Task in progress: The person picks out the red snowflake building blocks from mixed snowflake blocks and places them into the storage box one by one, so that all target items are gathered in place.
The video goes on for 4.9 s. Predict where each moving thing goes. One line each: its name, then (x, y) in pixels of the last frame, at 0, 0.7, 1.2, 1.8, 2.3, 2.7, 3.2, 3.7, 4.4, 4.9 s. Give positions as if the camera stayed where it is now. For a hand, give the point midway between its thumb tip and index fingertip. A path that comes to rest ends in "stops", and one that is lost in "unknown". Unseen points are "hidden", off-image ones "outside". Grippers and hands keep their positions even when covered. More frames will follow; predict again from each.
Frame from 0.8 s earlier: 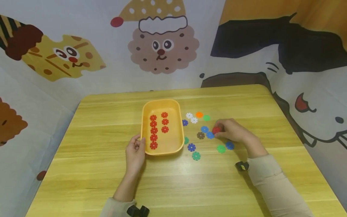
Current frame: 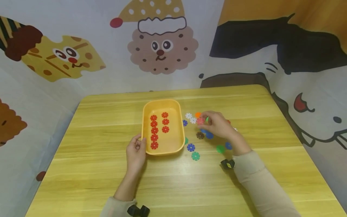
red snowflake block: (201, 122) (186, 122) (174, 124) (165, 130) (166, 137) stops
right hand: (199, 123) (184, 123) (173, 126) (164, 133) (165, 137) (167, 124) (181, 118) (196, 117) (214, 116) (224, 117)

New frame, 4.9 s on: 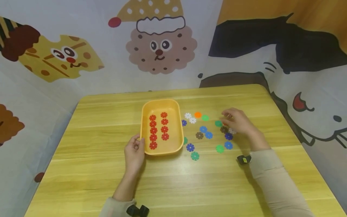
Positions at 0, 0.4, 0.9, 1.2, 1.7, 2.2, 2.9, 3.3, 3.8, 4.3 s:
red snowflake block: hidden (225, 122) (228, 120) (228, 120) (219, 118) (206, 120) (193, 122) (186, 122) (175, 125) (167, 132)
right hand: (223, 117) (227, 122) (228, 120) (226, 122) (217, 119) (205, 121) (191, 123) (184, 123) (173, 127) (165, 134)

